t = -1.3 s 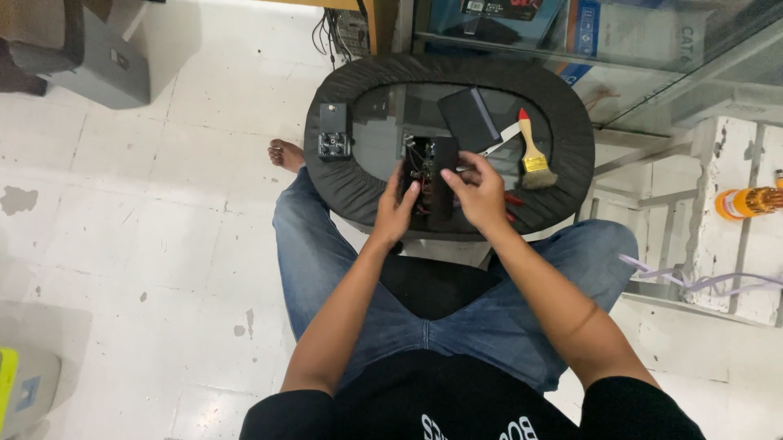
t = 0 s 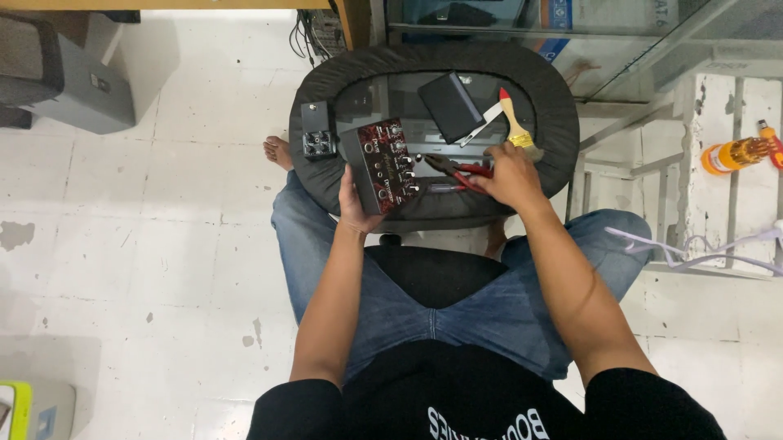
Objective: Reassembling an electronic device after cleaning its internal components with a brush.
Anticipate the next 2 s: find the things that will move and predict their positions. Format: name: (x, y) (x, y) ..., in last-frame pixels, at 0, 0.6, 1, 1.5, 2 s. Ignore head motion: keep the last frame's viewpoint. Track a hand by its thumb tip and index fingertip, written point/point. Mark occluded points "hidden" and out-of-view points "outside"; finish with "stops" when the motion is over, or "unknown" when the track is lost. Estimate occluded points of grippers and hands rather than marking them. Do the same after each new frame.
red-handled pliers: (458, 170) (454, 154) (447, 152) (443, 160) (442, 162)
left hand: (350, 162)/(387, 154) (338, 166)/(374, 157) (344, 163)/(379, 154) (361, 168)/(382, 165) (370, 170)/(380, 171)
right hand: (475, 181)/(487, 155) (474, 183)/(480, 163) (461, 177)/(472, 170) (460, 183)/(470, 176) (459, 184)/(468, 179)

